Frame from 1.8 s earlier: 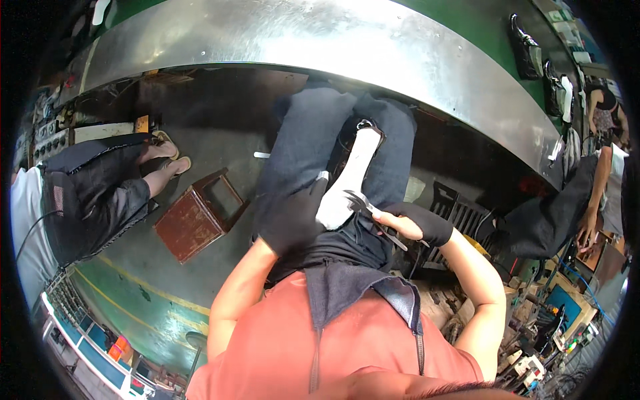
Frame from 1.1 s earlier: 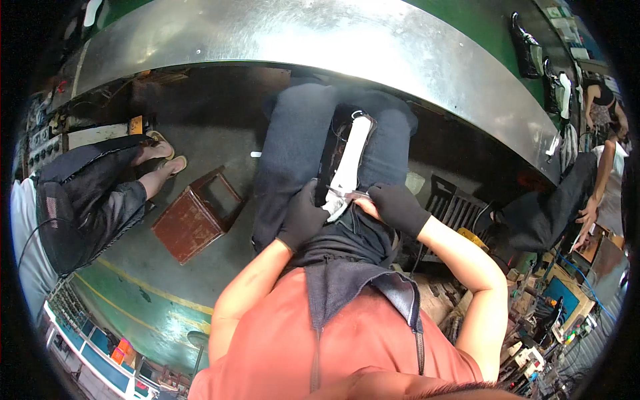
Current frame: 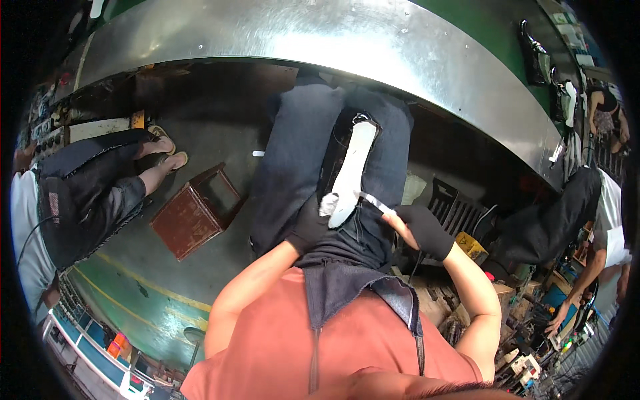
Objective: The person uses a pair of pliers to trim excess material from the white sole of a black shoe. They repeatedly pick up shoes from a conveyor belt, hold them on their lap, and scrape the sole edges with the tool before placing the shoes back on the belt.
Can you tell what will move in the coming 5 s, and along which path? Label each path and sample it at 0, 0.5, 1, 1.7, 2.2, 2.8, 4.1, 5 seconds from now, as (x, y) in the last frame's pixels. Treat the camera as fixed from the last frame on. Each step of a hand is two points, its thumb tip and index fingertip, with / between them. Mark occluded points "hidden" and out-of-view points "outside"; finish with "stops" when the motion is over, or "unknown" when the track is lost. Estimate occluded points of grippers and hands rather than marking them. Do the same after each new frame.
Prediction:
metal lasting pliers: (378, 205) (311, 258) (366, 221) (390, 210) (371, 185) (337, 225) (387, 196) (388, 210)
black shoe with white sole: (350, 171) (349, 166) (353, 174) (364, 165) (364, 148) (358, 149) (359, 152) (362, 163)
left hand: (332, 202)/(336, 193) (348, 218)/(344, 183) (341, 224)/(336, 188) (346, 192)/(333, 161) (348, 173)/(335, 147) (341, 164)/(342, 136) (356, 150)/(348, 129) (363, 162)/(355, 138)
right hand: (385, 219)/(396, 224) (330, 268)/(343, 249) (380, 233)/(391, 228) (398, 225)/(400, 234) (383, 195)/(399, 185) (356, 231)/(362, 220) (401, 220)/(421, 215) (398, 230)/(409, 231)

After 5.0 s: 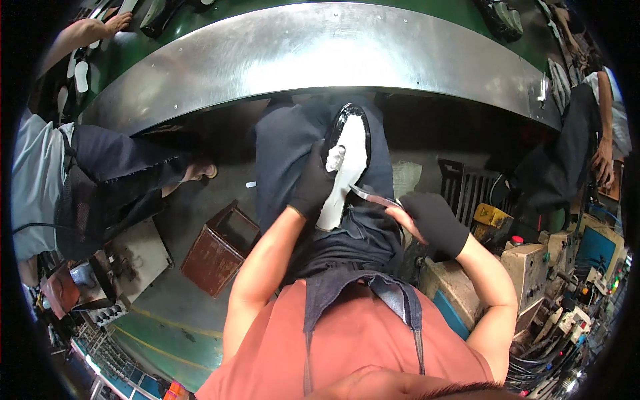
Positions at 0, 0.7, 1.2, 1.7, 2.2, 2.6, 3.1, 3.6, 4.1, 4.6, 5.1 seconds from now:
metal lasting pliers: (376, 199) (389, 194) (389, 186) (391, 179) (371, 147) (364, 159) (340, 168) (328, 167) (327, 183) (365, 267) (347, 164)
black shoe with white sole: (345, 164) (363, 74) outside stops
black shoe with white sole: hidden outside outside outside (322, 180) (323, 167) (323, 168) (317, 167) (318, 162) (323, 224) (327, 167)
left hand: (342, 162)/(331, 143) (363, 67)/(359, 55) outside (318, 30)/(335, 34) (332, 210)/(313, 154) (330, 141)/(332, 123) (313, 115)/(342, 126) (301, 120)/(332, 131) (299, 158)/(330, 150) (285, 199)/(315, 175) (310, 157)/(295, 140)
right hand: (389, 215)/(404, 213) (394, 196)/(377, 215) (393, 193)/(379, 211) (396, 186)/(380, 207) (379, 166)/(360, 175) (369, 182)/(361, 192) (357, 162)/(336, 177) (338, 188)/(331, 202) (327, 202)/(323, 197) (365, 265)/(355, 248) (355, 168)/(350, 194)

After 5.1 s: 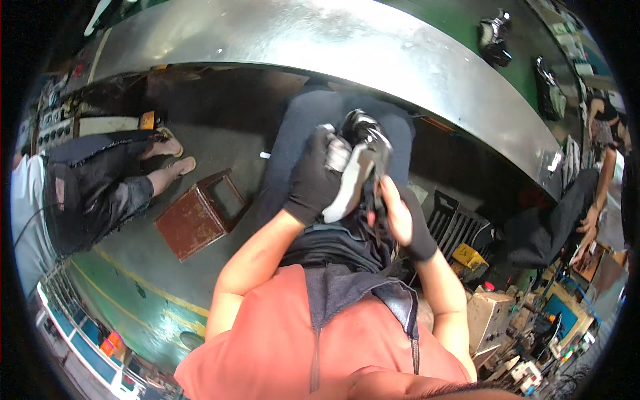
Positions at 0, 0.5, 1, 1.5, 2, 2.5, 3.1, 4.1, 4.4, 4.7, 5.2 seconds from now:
metal lasting pliers: (378, 172) (374, 177) (374, 177) (373, 196) (343, 212) (322, 247) (390, 226) (380, 209) (407, 223) (372, 201) (377, 183)
black shoe with white sole: (355, 168) (363, 168) (357, 165) (353, 170) (355, 164) (359, 171) (319, 179) (366, 159) (352, 151) (361, 159) (374, 158)
left hand: (341, 153)/(330, 130) (358, 183)/(342, 150) (349, 152)/(339, 129) (336, 216)/(324, 182) (342, 202)/(341, 189) (349, 214)/(341, 191) (322, 167)/(303, 121) (343, 176)/(334, 153) (348, 174)/(330, 143) (337, 147)/(358, 152) (359, 160)/(350, 138)
right hand: (385, 178)/(369, 201) (383, 192)/(392, 201) (383, 177)/(397, 202) (380, 207)/(384, 210) (363, 229)/(374, 225) (340, 264)/(358, 252) (396, 246)/(404, 247) (385, 215)/(393, 228) (364, 236)/(373, 227) (384, 217)/(391, 220) (389, 198)/(399, 197)

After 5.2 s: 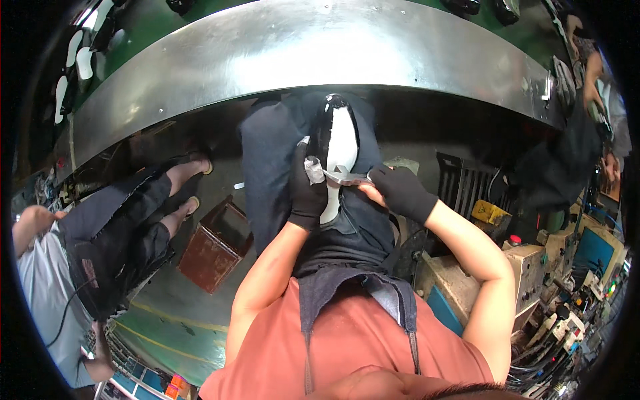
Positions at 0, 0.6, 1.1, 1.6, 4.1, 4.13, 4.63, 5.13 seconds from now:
metal lasting pliers: (346, 178) (342, 214) (325, 224) (385, 189) (323, 163) (325, 161) (331, 166) (343, 256)
black shoe with white sole: (337, 153) (332, 164) (337, 163) (348, 107) outside stops
black shoe with white sole: hidden hidden hidden outside (307, 174) (310, 174) (312, 170) (301, 220)
left hand: (321, 161)/(308, 141) (306, 156)/(328, 156) (341, 178)/(315, 143) (360, 99)/(333, 56) (290, 128)/(323, 127) (290, 126)/(323, 126) (293, 125)/(323, 129) (262, 189)/(302, 165)
right hand: (361, 190)/(375, 184) (358, 227)/(375, 215) (352, 244)/(368, 223) (385, 201)/(374, 217) (330, 188)/(332, 198) (328, 187)/(329, 195) (334, 185)/(336, 204) (343, 252)/(342, 242)

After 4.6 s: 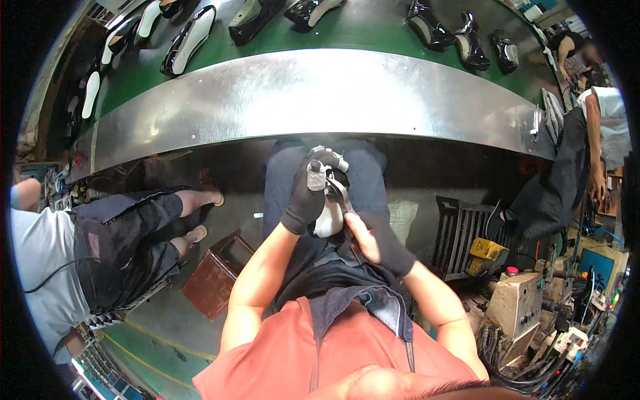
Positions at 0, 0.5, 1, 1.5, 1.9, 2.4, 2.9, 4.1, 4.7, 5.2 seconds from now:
metal lasting pliers: (343, 200) (348, 285) (361, 282) (352, 186) (351, 203) (340, 197) (337, 215) (339, 248) (366, 232) (376, 226)
black shoe with white sole: (331, 198) (320, 240) (324, 238) (330, 206) (332, 203) (328, 205) (331, 203) (334, 206) (333, 213) (343, 200)
left hand: (316, 162)/(339, 168) (284, 214)/(317, 199) (297, 198)/(324, 199) (328, 218)/(309, 193) (334, 213)/(313, 191) (318, 196)/(316, 183) (337, 223)/(310, 193) (344, 253)/(328, 221) (321, 260)/(304, 226) (327, 217)/(319, 196)
right hand: (345, 216)/(345, 234) (348, 282)/(347, 273) (351, 267)/(345, 259) (361, 194)/(355, 210) (361, 214)/(372, 217) (353, 205)/(369, 204) (354, 229)/(360, 225) (348, 264)/(363, 253) (378, 246)/(384, 247) (385, 242)/(387, 255)

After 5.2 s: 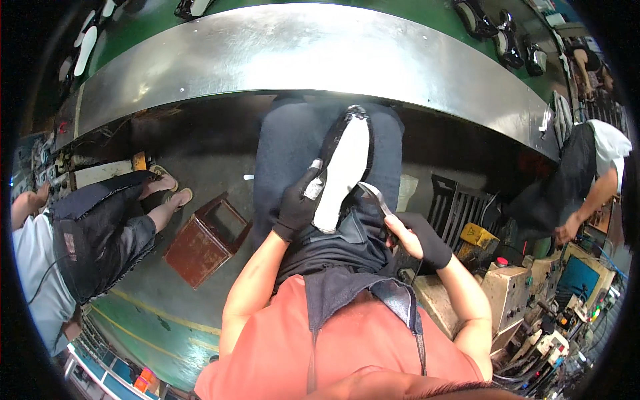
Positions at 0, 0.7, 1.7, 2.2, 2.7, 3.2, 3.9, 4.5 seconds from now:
metal lasting pliers: (378, 200) (355, 198) (355, 184) (333, 204) (380, 205) (385, 196) (379, 196) (345, 208)
black shoe with white sole: (345, 168) (342, 163) (346, 165) (341, 165) (348, 158) outside stops
black shoe with white sole: hidden hidden hidden hidden outside outside (329, 18) (323, 179)
left hand: (324, 185)/(317, 162) (321, 177)/(312, 159) (328, 160)/(332, 148) (346, 201)/(327, 146) (359, 183)/(331, 127) (426, 35)/(430, 13) (302, 46)/(297, 27) (326, 145)/(328, 140)
right hand: (387, 219)/(387, 233) (366, 208)/(380, 204) (372, 200)/(387, 196) (350, 225)/(370, 213) (379, 219)/(372, 215) (390, 210)/(384, 187) (382, 211)/(376, 207) (356, 233)/(346, 238)

